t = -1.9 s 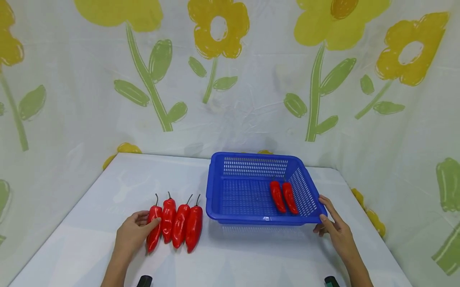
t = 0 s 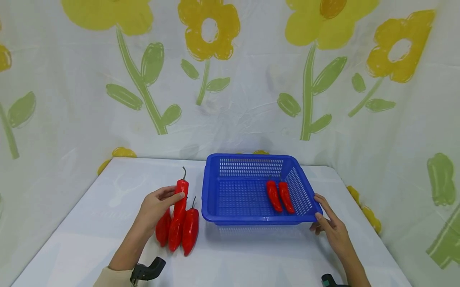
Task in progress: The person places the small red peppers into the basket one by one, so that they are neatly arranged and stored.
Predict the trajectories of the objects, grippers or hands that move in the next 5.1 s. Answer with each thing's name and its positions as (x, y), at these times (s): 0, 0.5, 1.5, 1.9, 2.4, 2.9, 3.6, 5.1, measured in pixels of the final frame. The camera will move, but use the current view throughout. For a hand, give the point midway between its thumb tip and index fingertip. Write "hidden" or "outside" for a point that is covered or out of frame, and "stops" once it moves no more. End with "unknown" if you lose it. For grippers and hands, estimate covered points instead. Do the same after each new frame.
small red pepper: (180, 202) (197, 190) (225, 180) (233, 176) (244, 181) (252, 178) (260, 187) (262, 195)
left hand: (177, 192) (193, 182) (221, 170) (229, 167) (241, 172) (248, 170) (255, 175) (257, 185)

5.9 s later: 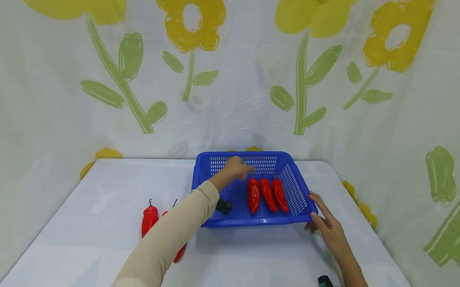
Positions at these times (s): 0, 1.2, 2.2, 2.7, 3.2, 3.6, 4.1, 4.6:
left hand: (250, 173) (242, 164) (221, 167) (210, 172) (198, 175) (188, 178) (178, 183) (165, 187)

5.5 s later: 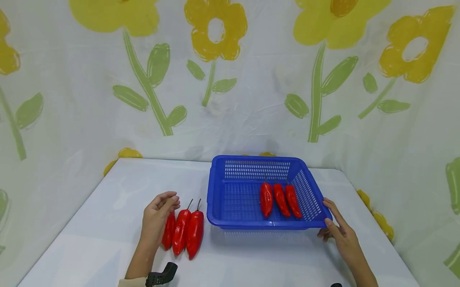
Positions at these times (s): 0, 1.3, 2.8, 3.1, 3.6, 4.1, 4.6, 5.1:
small red pepper: (169, 229) (169, 229) (160, 230) (161, 222) (171, 208) (192, 190) (213, 181) (232, 178)
left hand: (173, 196) (156, 211) (157, 224) (157, 217) (166, 202) (184, 185) (207, 176) (226, 175)

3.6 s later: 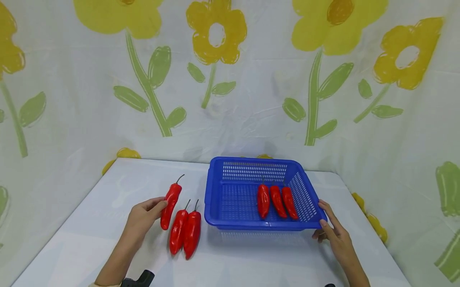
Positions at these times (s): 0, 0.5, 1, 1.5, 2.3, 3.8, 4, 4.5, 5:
small red pepper: (170, 206) (190, 188) (211, 180) (229, 178) (240, 188) (255, 197) (256, 197) (251, 198) (251, 198)
left hand: (164, 201) (183, 185) (206, 176) (224, 175) (237, 184) (249, 191) (251, 193) (247, 183) (243, 175)

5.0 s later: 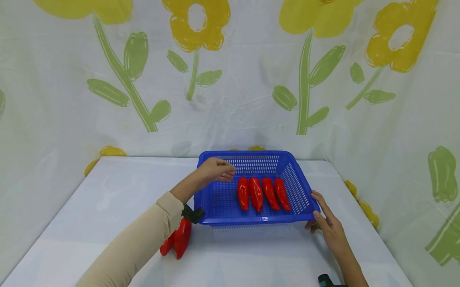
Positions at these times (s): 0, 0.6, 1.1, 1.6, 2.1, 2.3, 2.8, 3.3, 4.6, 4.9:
small red pepper: (169, 240) (169, 240) (169, 240) (169, 240) (169, 240) (169, 240) (169, 240) (169, 240) (163, 234) (161, 233)
left hand: (233, 171) (220, 166) (205, 168) (187, 177) (177, 182) (171, 187) (161, 198) (161, 206) (164, 225) (161, 226)

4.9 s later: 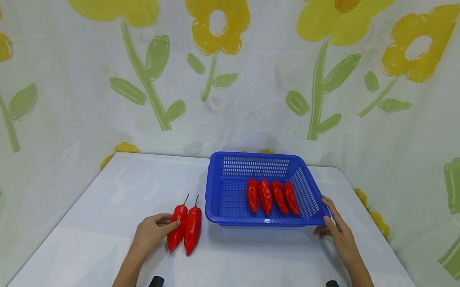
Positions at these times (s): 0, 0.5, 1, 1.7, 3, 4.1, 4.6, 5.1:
small red pepper: (177, 227) (177, 216) (179, 209) (191, 192) (223, 177) (240, 186) (240, 185) (240, 191)
left hand: (173, 222) (171, 211) (174, 203) (184, 186) (216, 172) (235, 181) (235, 178) (238, 186)

